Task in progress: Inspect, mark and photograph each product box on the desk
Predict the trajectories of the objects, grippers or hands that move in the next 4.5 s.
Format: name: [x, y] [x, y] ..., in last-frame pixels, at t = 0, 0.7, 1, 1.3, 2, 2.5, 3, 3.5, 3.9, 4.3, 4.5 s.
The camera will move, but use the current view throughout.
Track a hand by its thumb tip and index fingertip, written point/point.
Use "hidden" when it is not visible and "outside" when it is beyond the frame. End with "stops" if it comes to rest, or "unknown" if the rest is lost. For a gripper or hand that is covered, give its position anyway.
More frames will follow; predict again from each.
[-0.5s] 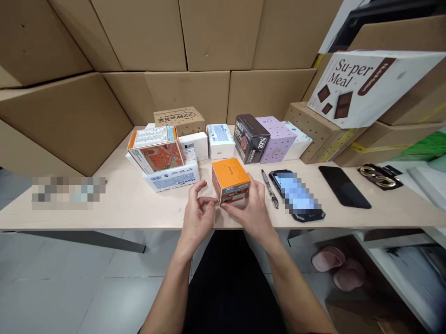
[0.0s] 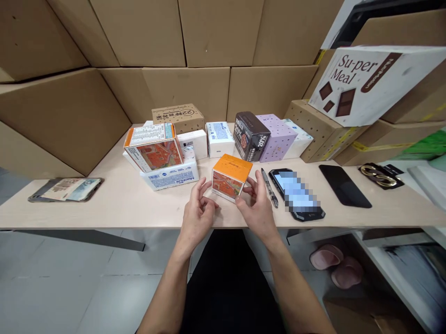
black and clear pen: [269, 187] [269, 187] [269, 187] [269, 187] [272, 178] [276, 167] [268, 163] [263, 161] [262, 161] [261, 160] [274, 160]
left hand: [212, 202]/[205, 178] [213, 202]/[207, 184] [216, 201]/[213, 183] [217, 202]/[215, 182] [221, 203]/[222, 188] [224, 202]/[227, 186] stops
right hand: [235, 196]/[255, 169] [245, 187]/[237, 174] [240, 190]/[238, 176] [254, 187]/[250, 178] [273, 179]/[263, 170] [262, 154]/[256, 152] [245, 164]/[242, 170] [239, 165]/[240, 174] [238, 164]/[239, 174] [238, 165]/[239, 175] [253, 160]/[251, 169]

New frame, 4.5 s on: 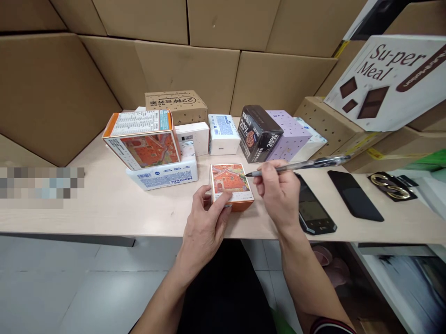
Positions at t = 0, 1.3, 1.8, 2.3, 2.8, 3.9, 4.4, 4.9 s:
black and clear pen: [296, 167] [255, 201] stops
rugged black smartphone: [309, 203] [301, 199] [298, 205] [287, 209] [276, 205] [270, 200] stops
left hand: [225, 210]/[230, 193] [228, 210]/[227, 188] [232, 230]/[235, 218] [273, 240]/[259, 200] [262, 232]/[249, 195] [263, 233]/[245, 191] [259, 230]/[246, 192] [259, 234]/[248, 191]
right hand: [266, 164]/[261, 173] [290, 212]/[319, 190] [287, 220]/[321, 193] [279, 231]/[317, 196] [270, 229]/[304, 192] [264, 225]/[299, 186] [265, 224]/[303, 185] [267, 225]/[302, 184]

